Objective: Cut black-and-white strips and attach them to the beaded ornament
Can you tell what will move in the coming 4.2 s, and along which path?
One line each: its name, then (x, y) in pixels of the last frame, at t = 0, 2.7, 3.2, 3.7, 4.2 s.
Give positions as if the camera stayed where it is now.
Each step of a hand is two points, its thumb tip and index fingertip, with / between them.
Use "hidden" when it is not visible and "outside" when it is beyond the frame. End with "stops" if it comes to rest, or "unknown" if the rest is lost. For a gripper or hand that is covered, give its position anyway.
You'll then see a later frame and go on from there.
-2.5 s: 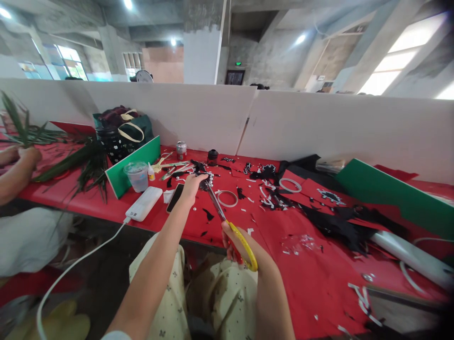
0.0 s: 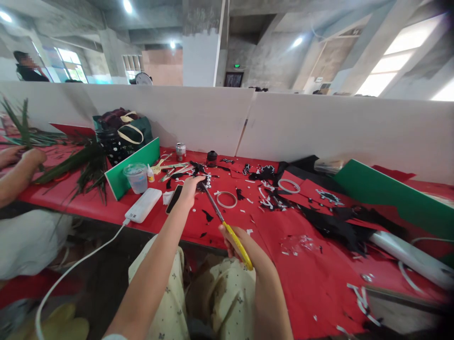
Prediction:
yellow-handled scissors: (225, 225) (223, 226) (249, 206) (256, 212) (264, 213)
black-and-white beaded ornament: (203, 181) (191, 173) (204, 175) (236, 199) (237, 206)
left hand: (205, 176)/(203, 177) (191, 166)/(187, 172) (208, 176)/(205, 178) (241, 200)/(238, 200) (235, 198)/(233, 198)
right hand: (217, 226)/(226, 243) (218, 227)/(226, 240) (237, 213)/(246, 218) (248, 210)/(247, 215) (248, 214)/(255, 217)

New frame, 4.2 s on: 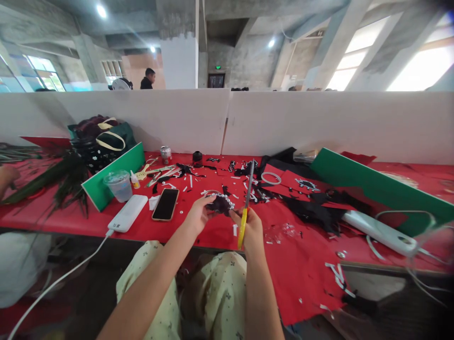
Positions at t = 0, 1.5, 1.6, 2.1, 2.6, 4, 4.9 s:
yellow-handled scissors: (245, 208) (225, 217) (226, 217) (232, 212) (237, 201) (233, 199) (233, 199)
black-and-white beaded ornament: (220, 204) (205, 215) stops
left hand: (217, 196)/(216, 196) (196, 208)/(196, 209) (195, 208)/(195, 207) (198, 206)/(199, 208) (199, 206)/(200, 208) (199, 208)/(198, 211) (200, 211)/(199, 213)
right hand: (230, 210)/(238, 213) (223, 220)/(230, 224) (224, 220)/(230, 224) (232, 218)/(235, 217) (245, 203)/(241, 201) (344, 213)/(338, 202) (309, 218)/(310, 221)

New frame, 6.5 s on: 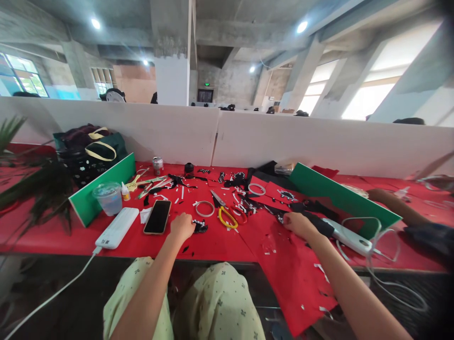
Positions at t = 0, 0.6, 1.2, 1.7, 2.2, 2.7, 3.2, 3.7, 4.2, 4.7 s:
small red paper sheet: (270, 193) (270, 193) (270, 193) (270, 193) (270, 193) (266, 188) (259, 177) (247, 201) stops

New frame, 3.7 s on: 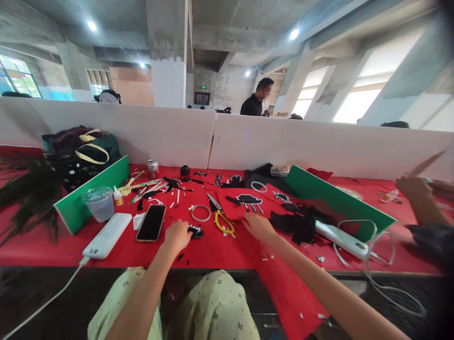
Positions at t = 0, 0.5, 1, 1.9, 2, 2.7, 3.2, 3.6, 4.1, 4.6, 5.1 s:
small red paper sheet: (243, 205) (242, 203) (242, 205) (244, 199) (246, 196) (245, 189) (243, 189) (243, 185) (251, 179) (250, 175) (249, 192)
black cutout with white outline: (248, 199) (247, 199) (246, 199) (249, 195) (250, 194) (248, 190) (247, 190) (245, 184) (246, 186) (246, 187) (247, 189)
right hand: (245, 221)/(244, 220) (245, 211)/(238, 206) (251, 203)/(251, 191) (249, 211)/(250, 208) (250, 206)/(250, 206) (256, 207)/(248, 197) (255, 205)/(251, 203) (261, 199)/(259, 200) (269, 194)/(264, 191) (262, 205)/(255, 199) (239, 199)/(235, 196)

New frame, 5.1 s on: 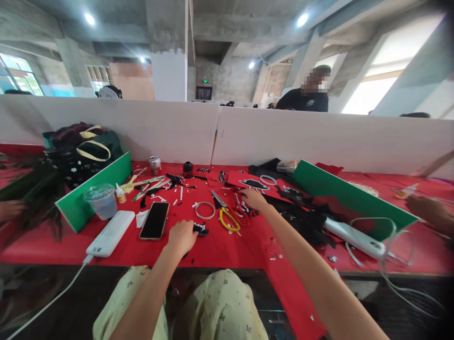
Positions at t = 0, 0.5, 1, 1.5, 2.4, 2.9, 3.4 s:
thin black-and-white strip: hidden (231, 190) (181, 198) (186, 210) (180, 217) (182, 218) (184, 218)
left hand: (195, 231)/(193, 228) (183, 220)/(186, 219) (185, 196)/(188, 201) (188, 207)/(188, 213) (185, 215)/(181, 221) (183, 218)/(184, 223) (174, 222)/(178, 218)
right hand: (244, 196)/(240, 192) (233, 193)/(233, 194) (184, 199)/(181, 200) (189, 212)/(185, 214) (184, 222)/(180, 219) (185, 220)/(182, 218) (186, 221)/(184, 219)

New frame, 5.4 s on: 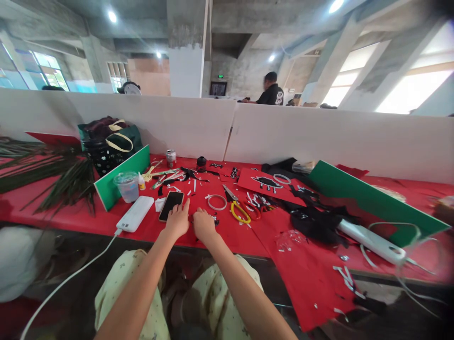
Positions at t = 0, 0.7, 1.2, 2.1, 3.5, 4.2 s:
black-and-white beaded ornament: (211, 220) (200, 209) (201, 211) (214, 221) (215, 221) (206, 221)
thin black-and-white strip: hidden hidden hidden hidden (238, 188) (198, 199)
left hand: (183, 217)/(189, 199) (188, 211)/(195, 203) (203, 221)/(208, 218) (214, 228)/(223, 229) (202, 220)/(212, 219) (194, 204)/(200, 197)
right hand: (197, 219)/(194, 220) (203, 210)/(203, 200) (208, 203)/(206, 199) (222, 215)/(216, 209) (239, 191)/(237, 192) (199, 201)/(197, 202)

